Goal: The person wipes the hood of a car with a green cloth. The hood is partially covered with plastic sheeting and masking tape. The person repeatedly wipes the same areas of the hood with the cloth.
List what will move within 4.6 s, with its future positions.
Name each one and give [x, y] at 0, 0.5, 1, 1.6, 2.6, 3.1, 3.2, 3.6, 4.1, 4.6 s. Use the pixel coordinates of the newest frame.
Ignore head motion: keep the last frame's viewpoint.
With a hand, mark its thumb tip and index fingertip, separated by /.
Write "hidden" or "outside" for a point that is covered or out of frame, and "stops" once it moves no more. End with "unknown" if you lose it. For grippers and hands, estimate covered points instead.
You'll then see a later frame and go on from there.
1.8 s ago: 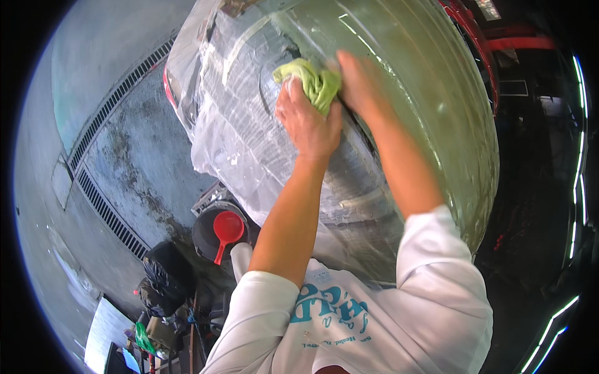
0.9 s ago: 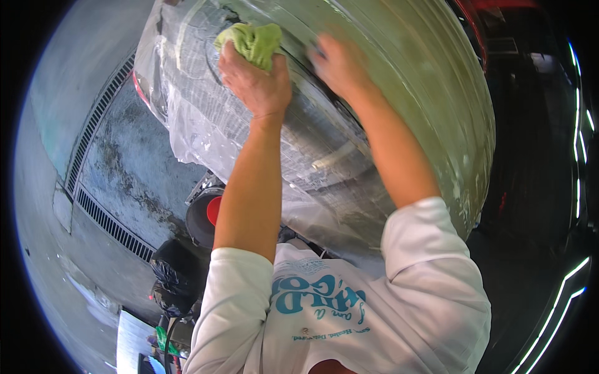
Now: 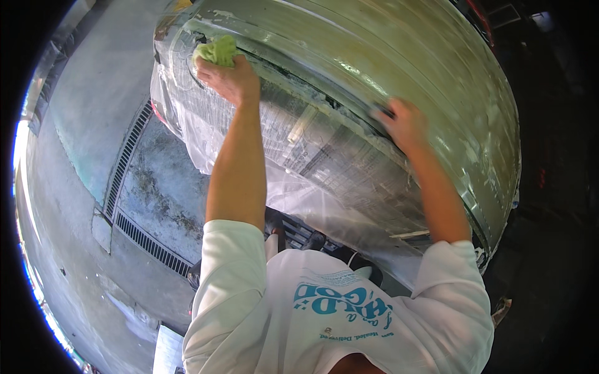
green cloth: [217, 50] [234, 62] [229, 52] [245, 52] [235, 47] [235, 45] [237, 46] [230, 41] [221, 42] hidden
dark gray sandpaper: [384, 110] [345, 90] [436, 163] [344, 89] [432, 161] [444, 174] [445, 173] [432, 161] [428, 158] [422, 147]
left hand: [235, 58]/[198, 56] [274, 68]/[219, 71] [270, 61]/[211, 61] [283, 69]/[224, 62] [278, 58]/[216, 58] [279, 57]/[220, 55] [278, 58]/[221, 55] [273, 54]/[210, 55] [271, 51]/[210, 54] [281, 54]/[221, 54]
right hand: [371, 112]/[391, 113] [337, 88]/[350, 88] [425, 162]/[439, 165] [345, 98]/[355, 98] [424, 161]/[432, 162] [439, 172]/[444, 168] [439, 172]/[444, 169] [428, 162]/[433, 160] [427, 161]/[432, 159] [423, 156]/[428, 157]

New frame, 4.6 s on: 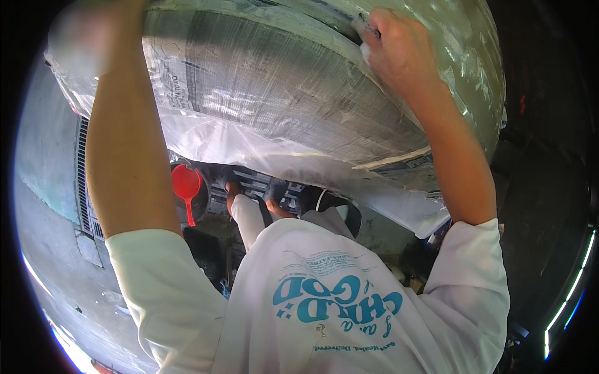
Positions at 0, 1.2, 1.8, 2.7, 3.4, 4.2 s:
dark gray sandpaper: [368, 26] [413, 74] [432, 91] [390, 57] [413, 73] [422, 80]
right hand: [371, 40]/[381, 40] [405, 70]/[413, 72] [426, 86]/[431, 89] [387, 58]/[398, 63] [404, 69]/[418, 74] [417, 78]/[427, 83]

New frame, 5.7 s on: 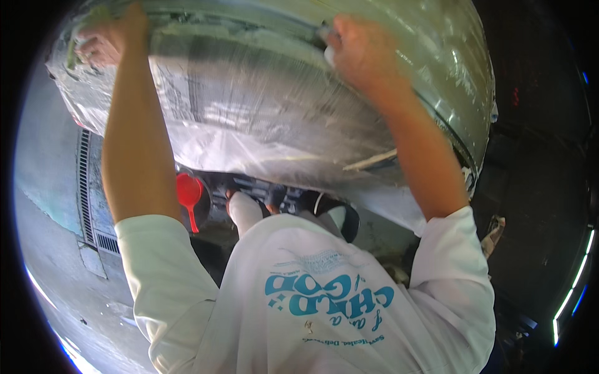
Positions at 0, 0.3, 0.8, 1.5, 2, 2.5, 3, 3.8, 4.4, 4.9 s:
green cloth: hidden [93, 23] [97, 26] [102, 19] outside [146, 3] stops
dark gray sandpaper: [328, 33] [409, 87] [307, 27] [340, 257] [384, 217] [383, 194] [367, 190] [390, 200] [410, 198] [392, 164]
right hand: [329, 34]/[341, 35] [399, 83]/[410, 88] [297, 27]/[321, 39] [344, 254]/[345, 258] [386, 214]/[383, 218] [401, 180]/[393, 168] [374, 190]/[370, 192] [406, 199]/[397, 186] [417, 227]/[412, 189] [398, 180]/[389, 157]

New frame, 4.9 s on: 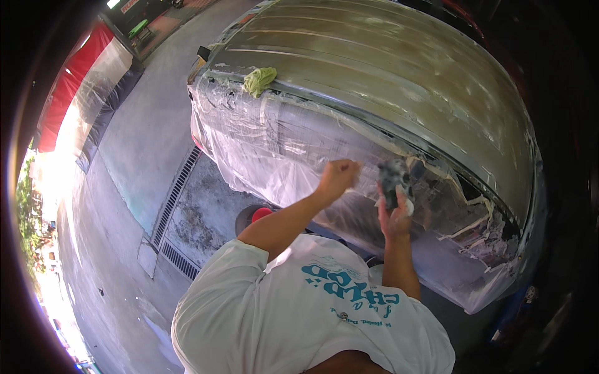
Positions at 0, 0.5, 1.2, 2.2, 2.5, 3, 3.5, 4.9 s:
green cloth: [259, 80] [266, 75] [262, 74] [261, 75] [261, 75] [262, 76] [263, 77] [245, 87]
dark gray sandpaper: [395, 181] [423, 121] [375, 95] [368, 97] [336, 90] [324, 84] [326, 87] [332, 89]
left hand: [359, 164]/[356, 175] [283, 84]/[265, 73] [273, 81]/[255, 73] [272, 81]/[256, 74] [272, 81]/[255, 75] [273, 80]/[256, 74] [273, 79]/[256, 75] [250, 94]/[239, 95]
right hand: [398, 191]/[395, 179] [424, 134]/[425, 116] [387, 109]/[368, 102] [392, 116]/[360, 105] [358, 100]/[330, 97] [347, 94]/[318, 91] [350, 96]/[322, 93] [341, 106]/[323, 92]

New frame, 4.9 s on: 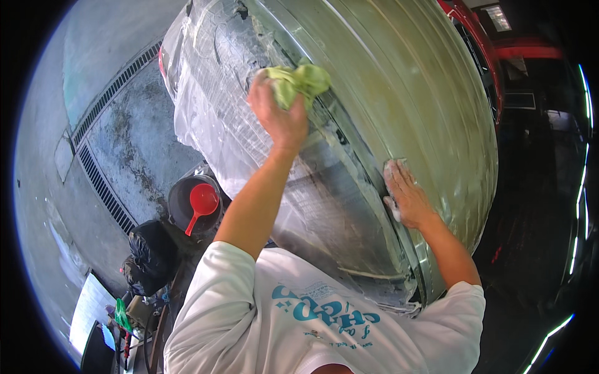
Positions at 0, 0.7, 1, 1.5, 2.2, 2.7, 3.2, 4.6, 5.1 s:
green cloth: [299, 84] [304, 87] [306, 86] [307, 92] [309, 92] [307, 98] [313, 95] [306, 96] [305, 96]
dark gray sandpaper: [393, 168] [371, 131] outside [279, 6] outside outside [281, 10] [323, 10] outside
left hand: [293, 90]/[274, 79] [310, 105]/[284, 84] [314, 106]/[289, 84] [314, 115]/[289, 91] [319, 121]/[295, 92] [323, 123]/[300, 93] [322, 122]/[300, 95] [315, 121]/[291, 94] [313, 120]/[291, 95]
right hand: [386, 193]/[382, 164] [373, 159]/[365, 130] [286, 21]/[278, 3] [283, 24]/[275, 7] [255, 6]/outside [255, 2]/outside [278, 29]/[280, 10] [317, 28]/[319, 10] [315, 9]/outside

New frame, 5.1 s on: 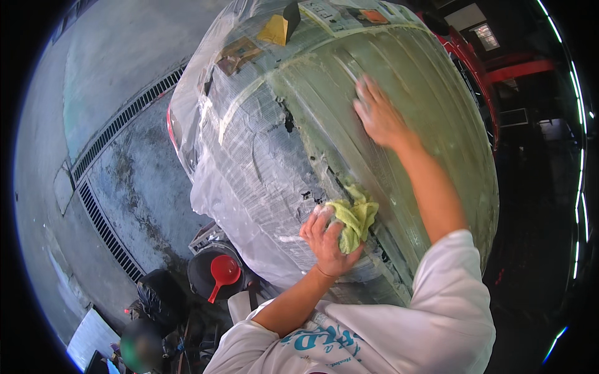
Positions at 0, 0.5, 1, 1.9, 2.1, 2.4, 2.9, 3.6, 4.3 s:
dark gray sandpaper: [362, 87] [353, 75] [324, 67] [345, 65] [361, 114] [347, 81] [346, 76] [361, 150] [422, 198]
right hand: [357, 103]/[361, 82] [344, 97]/[350, 74] [314, 70]/[326, 56] [336, 74]/[346, 59] [351, 129]/[352, 101] [342, 100]/[345, 77] [339, 99]/[343, 76] [357, 165]/[352, 134] [411, 213]/[412, 188]

